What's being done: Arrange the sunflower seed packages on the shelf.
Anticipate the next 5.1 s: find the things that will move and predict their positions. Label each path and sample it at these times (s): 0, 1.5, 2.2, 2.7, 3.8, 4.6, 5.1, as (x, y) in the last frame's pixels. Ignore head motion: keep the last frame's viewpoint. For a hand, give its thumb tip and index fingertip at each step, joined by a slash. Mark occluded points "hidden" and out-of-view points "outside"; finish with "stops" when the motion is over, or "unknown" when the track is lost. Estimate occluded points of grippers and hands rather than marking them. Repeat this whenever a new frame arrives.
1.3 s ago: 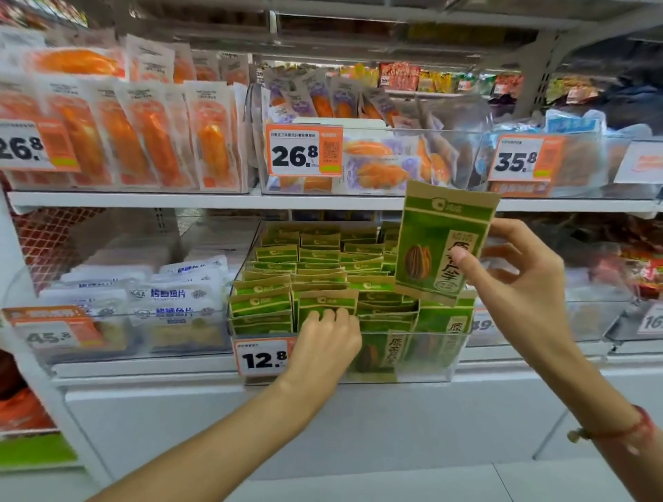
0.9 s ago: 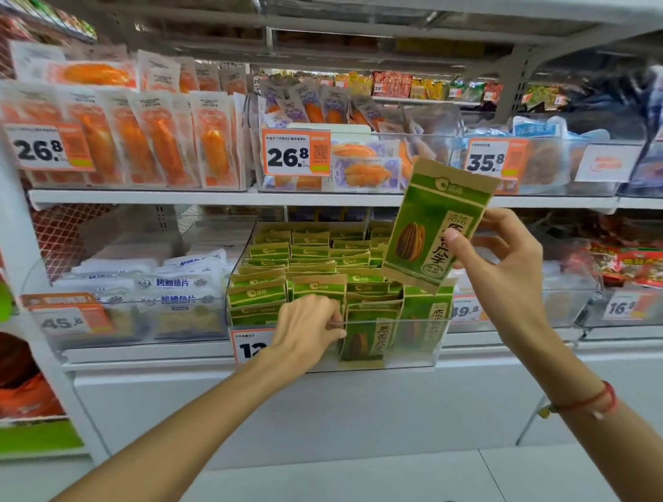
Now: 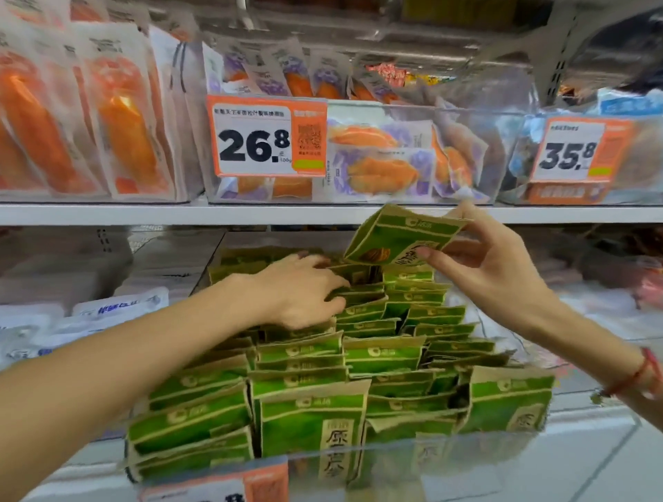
green sunflower seed packet: (404, 238) (355, 275) (354, 275) hidden hidden hidden hidden
green sunflower seed packet: hidden hidden hidden (368, 265) outside outside outside
left hand: (348, 294)/(352, 277) (337, 269)/(335, 258) (342, 251)/(336, 249) (354, 255)/(359, 249) outside/(248, 435) (267, 493)/(250, 461) (232, 483)/(233, 425)
right hand: (418, 252)/(424, 236) (360, 262)/(355, 258) (380, 308)/(398, 259) (372, 286)/(393, 228) outside/(354, 464) outside/(324, 477) outside/(311, 481)

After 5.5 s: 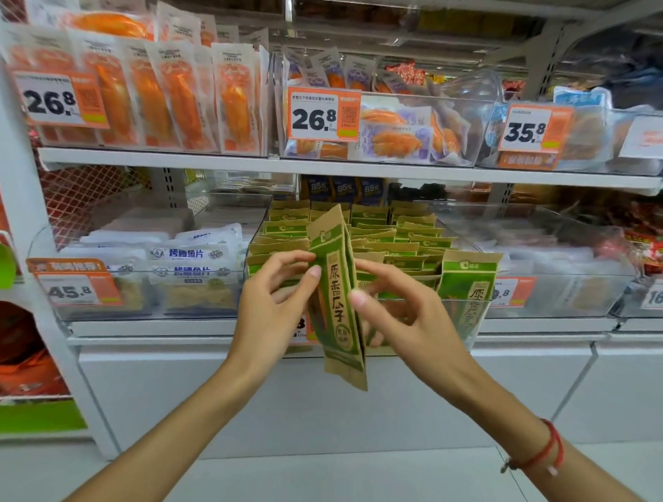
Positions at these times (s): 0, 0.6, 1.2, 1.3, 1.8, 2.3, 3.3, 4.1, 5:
green sunflower seed packet: (338, 297) (357, 324) (332, 284) (330, 279) (361, 267) (377, 296) (416, 245) (433, 182) (375, 215)
left hand: (319, 272)/(319, 256) (380, 315)/(363, 269) (343, 279)/(320, 235) (351, 280)/(310, 230) (336, 264)/(331, 245) (381, 293)/(379, 260) (380, 272)/(394, 221) (367, 219)/(366, 215) (358, 212)/(352, 196)
right hand: (352, 297)/(348, 252) (373, 276)/(350, 278) (355, 339)/(342, 272) (355, 324)/(347, 265) (383, 282)/(378, 255) (378, 268)/(383, 243) (421, 269)/(422, 231) (437, 195)/(438, 184) (385, 213)/(377, 217)

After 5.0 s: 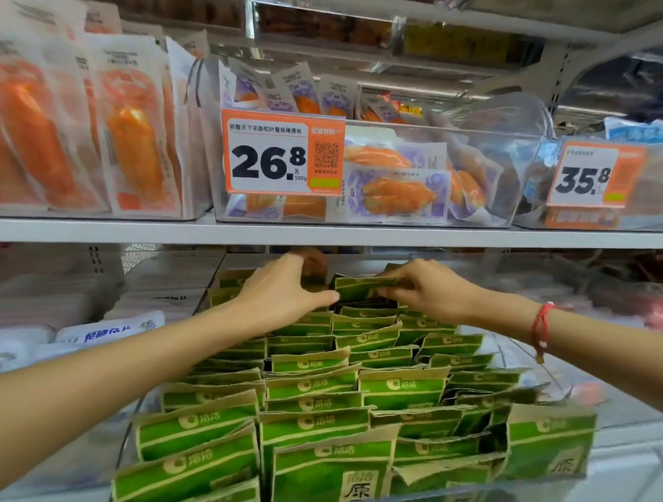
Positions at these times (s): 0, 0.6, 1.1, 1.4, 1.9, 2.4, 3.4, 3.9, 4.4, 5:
green sunflower seed packet: (367, 289) (359, 287) (351, 293) (367, 295) hidden hidden hidden hidden hidden hidden
green sunflower seed packet: (547, 450) (547, 450) (547, 450) (547, 450) (515, 449) (479, 439) (582, 496) outside outside outside
left hand: (343, 292)/(333, 264) (346, 282)/(337, 288) (341, 285)/(349, 280) (343, 292)/(353, 276) (467, 444)/(432, 339) (408, 403)/(418, 341) (428, 457)/(440, 406) outside outside outside
right hand: (380, 287)/(369, 290) (369, 277)/(360, 277) (362, 297)/(363, 304) (407, 325)/(386, 301) (513, 404)/(478, 395) (505, 406)/(465, 371) outside outside outside outside

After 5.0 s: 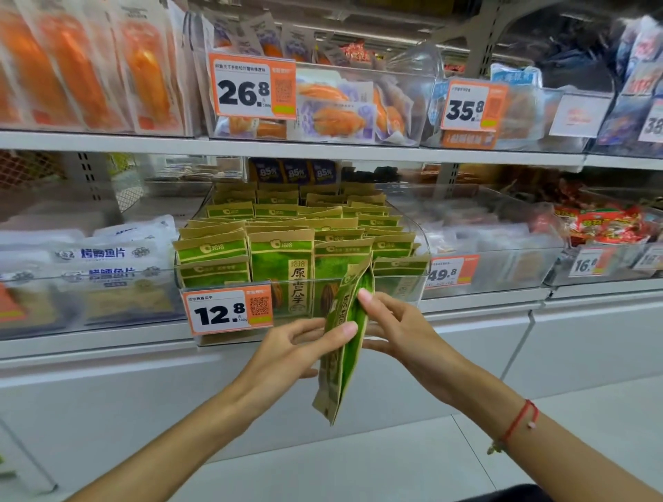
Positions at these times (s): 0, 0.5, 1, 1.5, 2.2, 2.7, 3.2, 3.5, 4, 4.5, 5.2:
green sunflower seed packet: (345, 340) (337, 341) (337, 296) (338, 339) (329, 348) (322, 319) (303, 316) (327, 317) (329, 306) (409, 257) (415, 253)
left hand: (360, 322)/(349, 316) (340, 327)/(344, 325) (341, 342)/(331, 302) (314, 333)/(317, 311) (330, 358)/(331, 321) (328, 345)/(317, 290) (294, 358)/(317, 310) (307, 303)/(327, 291) (345, 324)/(333, 289) (377, 286)/(377, 238) (393, 247)/(385, 205)
right hand: (355, 296)/(339, 298) (347, 361)/(334, 305) (332, 322)/(353, 273) (351, 303)/(351, 292) (342, 304)/(332, 305) (330, 351)/(325, 290) (299, 366)/(319, 291) (340, 323)/(304, 315) (349, 311)/(335, 292) (431, 252)/(438, 227) (434, 243)/(437, 237)

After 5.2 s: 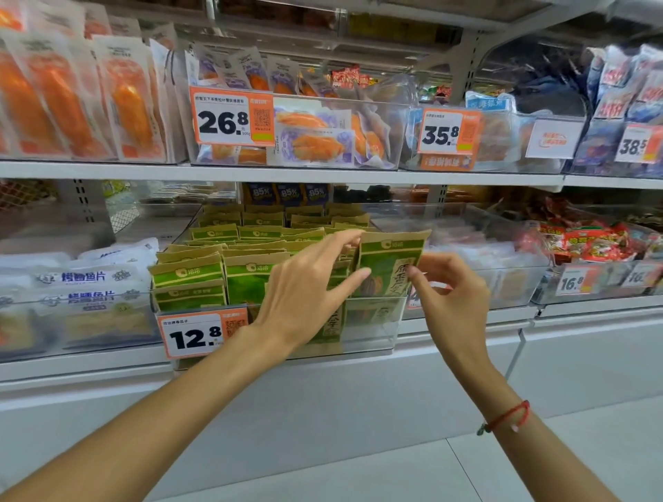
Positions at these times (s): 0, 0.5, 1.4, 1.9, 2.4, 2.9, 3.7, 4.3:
green sunflower seed packet: (383, 277) (379, 293) (369, 306) (371, 298) stops
green sunflower seed packet: hidden hidden (374, 258) (374, 258) (373, 263) (386, 231) (323, 363) (328, 381)
left hand: (366, 270)/(357, 229) (365, 256)/(369, 251) (330, 288)/(330, 278) (316, 299)/(326, 270) (300, 313)/(314, 280) (291, 316)/(312, 278) (323, 344)/(316, 324) (316, 355)/(326, 358)
right hand: (408, 265)/(410, 260) (403, 271)/(412, 229) (381, 288)/(374, 278) (379, 256)/(378, 247) (376, 254)/(379, 252) (410, 195)/(409, 195) (348, 307)/(350, 316) (354, 320)/(351, 329)

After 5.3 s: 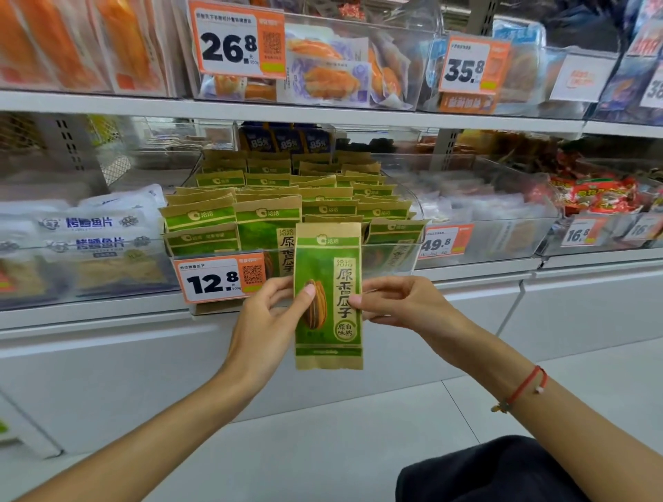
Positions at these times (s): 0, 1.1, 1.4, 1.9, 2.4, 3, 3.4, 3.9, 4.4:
green sunflower seed packet: (328, 295) (333, 327) (329, 316) (335, 304) (346, 300) (337, 302) (334, 304) (338, 297) (338, 296)
left hand: (315, 287)/(312, 275) (345, 303)/(331, 285) (340, 295)/(323, 274) (312, 301)/(306, 280) (345, 303)/(318, 290) (349, 315)/(334, 288) (350, 325)/(326, 291) (354, 299)/(335, 286) (347, 306)/(337, 290)
right hand: (349, 303)/(349, 296) (339, 318)/(329, 283) (337, 343)/(325, 283) (363, 300)/(352, 281) (327, 291)/(354, 266) (344, 274)/(336, 277) (371, 263)/(356, 266) (349, 287)/(340, 259) (344, 332)/(334, 271)

